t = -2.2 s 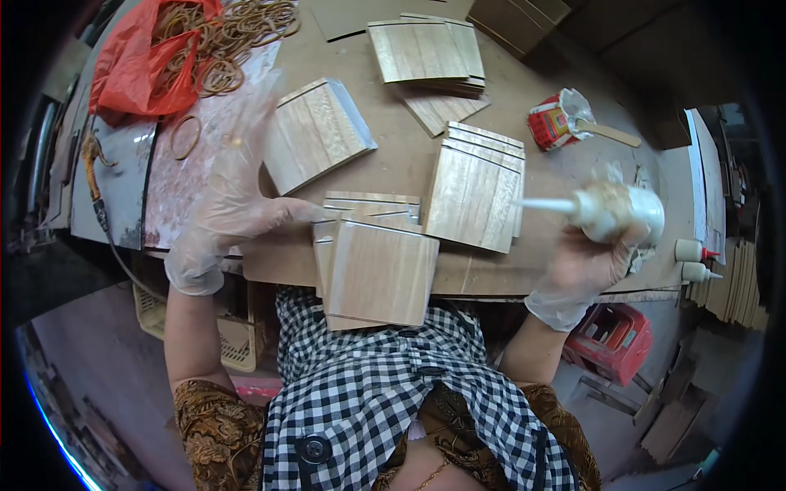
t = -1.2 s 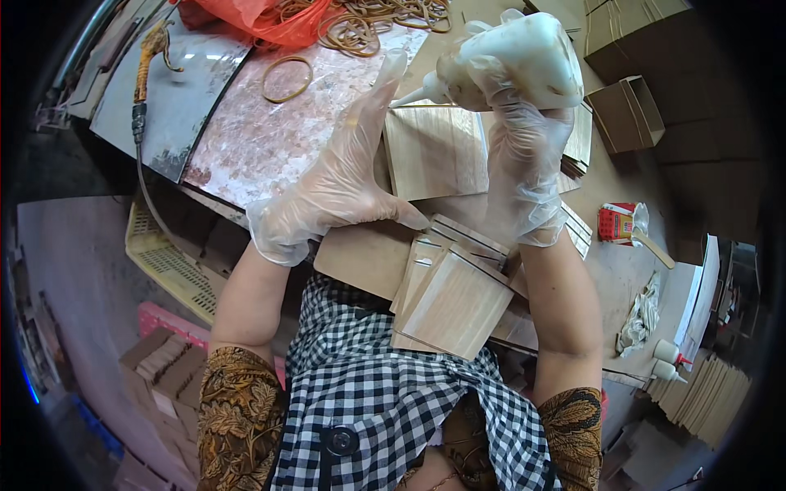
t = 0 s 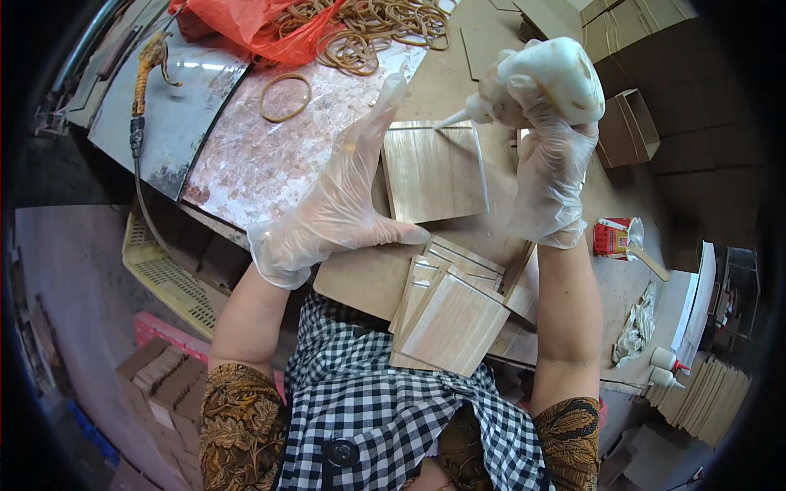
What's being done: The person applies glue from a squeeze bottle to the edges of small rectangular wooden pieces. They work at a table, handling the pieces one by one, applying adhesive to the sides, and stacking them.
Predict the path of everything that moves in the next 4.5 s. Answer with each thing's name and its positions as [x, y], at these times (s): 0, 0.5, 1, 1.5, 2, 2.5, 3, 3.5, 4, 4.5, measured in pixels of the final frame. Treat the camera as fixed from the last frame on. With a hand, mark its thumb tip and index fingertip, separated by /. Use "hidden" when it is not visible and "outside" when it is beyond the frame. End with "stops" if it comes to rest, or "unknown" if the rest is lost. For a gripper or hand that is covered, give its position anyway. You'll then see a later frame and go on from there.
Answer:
white glue squeeze bottle: [538, 86] [558, 90] [523, 79] [539, 83] [604, 132] [652, 231] [628, 241] [566, 229] [583, 253] [598, 271]
grooved wooden panel: [432, 171] [432, 171] [432, 171] [432, 171] [432, 171] [441, 165] [438, 166] [455, 160] [464, 129] [578, 123]
left hand: [420, 235]/[395, 100] [416, 237]/[402, 105] [416, 241]/[404, 112] [415, 239]/[401, 107] [421, 233]/[420, 106] [404, 216]/[430, 94] [412, 219]/[413, 87] [428, 212]/[407, 59] [432, 179]/[414, 55] [556, 162]/[573, 59]
right hand: [520, 85]/[536, 53] [543, 88]/[546, 57] [517, 73]/[520, 53] [529, 82]/[537, 56] [612, 126]/[613, 104] [669, 238]/[658, 199] [652, 253]/[633, 210] [607, 241]/[564, 190] [614, 270]/[589, 229] [626, 289]/[602, 238]

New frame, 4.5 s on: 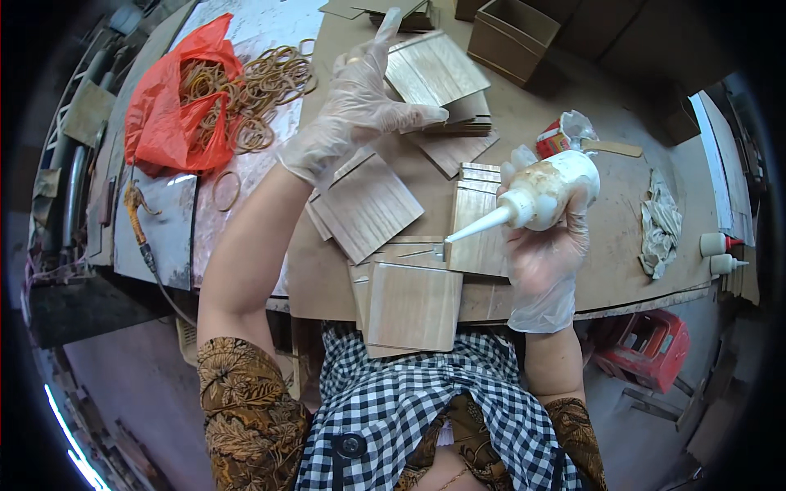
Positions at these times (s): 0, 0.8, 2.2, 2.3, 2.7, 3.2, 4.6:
white glue squeeze bottle: [549, 191] [532, 175] [336, 112] [336, 112] [332, 103] [381, 87] [608, 177]
grooved wooden panel: [436, 71] [430, 86] stops
grooved wooden panel: [370, 206] [376, 200] [353, 196] [353, 196] [353, 196] [353, 196] [364, 171]
left hand: [438, 117]/[397, 23] [365, 244]/[345, 146] [350, 258]/[291, 158] [351, 259]/[293, 160] [352, 252]/[291, 160] [352, 254]/[294, 161] [353, 233]/[333, 141]
right hand: [590, 193]/[539, 156] [565, 172]/[528, 145] [311, 139]/[333, 75] [309, 139]/[332, 76] [312, 132]/[322, 88] [358, 107]/[374, 61] [634, 188]/[619, 153]

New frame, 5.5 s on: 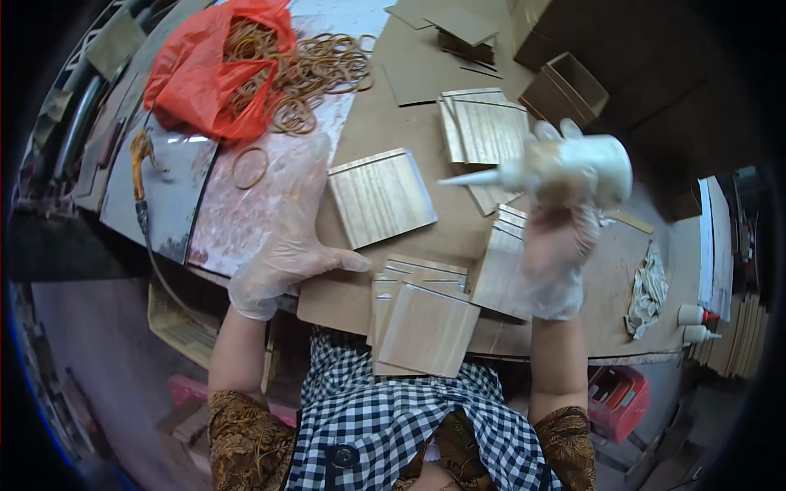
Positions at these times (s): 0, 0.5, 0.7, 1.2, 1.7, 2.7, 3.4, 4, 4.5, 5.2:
white glue squeeze bottle: [575, 172] [403, 107] [402, 110] [397, 103] [449, 96] [581, 163] [487, 224] [462, 224] [462, 221] [443, 208]
grooved wooden panel: [382, 198] [382, 198] [382, 198] [382, 198] [382, 198] [382, 198] [384, 192] [382, 183] [383, 170] [380, 168]
left hand: [363, 265]/[322, 157] [378, 260]/[328, 155] [377, 259]/[327, 155] [378, 258]/[328, 157] [379, 259]/[331, 160] [374, 254]/[358, 144] [366, 246]/[340, 143] [365, 232]/[351, 132] [354, 209]/[345, 134] [355, 205]/[346, 133]
right hand: [584, 170]/[574, 133] [381, 122]/[400, 76] [381, 125]/[398, 83] [378, 116]/[395, 79] [433, 103]/[444, 74] [596, 161]/[581, 132] [539, 221]/[476, 189] [508, 220]/[463, 186] [503, 216]/[466, 189] [485, 205]/[451, 169]

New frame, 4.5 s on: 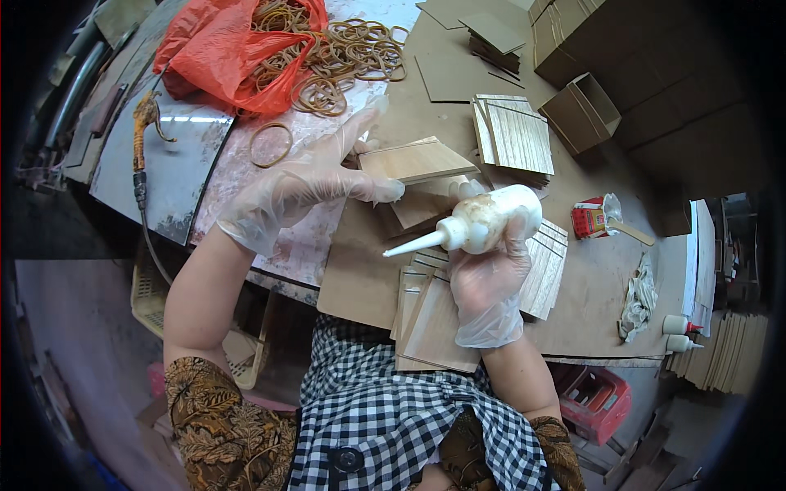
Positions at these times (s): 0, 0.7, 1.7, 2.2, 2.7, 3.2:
white glue squeeze bottle: [494, 220] [488, 206] [509, 227] [600, 300] [615, 308] [615, 308]
grooved wooden panel: [415, 162] [415, 159] [419, 153] [410, 134] [482, 216] [545, 261]
left hand: [397, 198]/[378, 121] [399, 194]/[379, 121] [391, 175]/[375, 120] [409, 191]/[377, 58] [484, 290]/[456, 125] [520, 341]/[514, 176]
right hand: [530, 218]/[493, 190] [526, 206]/[487, 169] [555, 218]/[498, 190] [613, 301]/[593, 265] [598, 327]/[578, 292] [579, 359]/[562, 234]

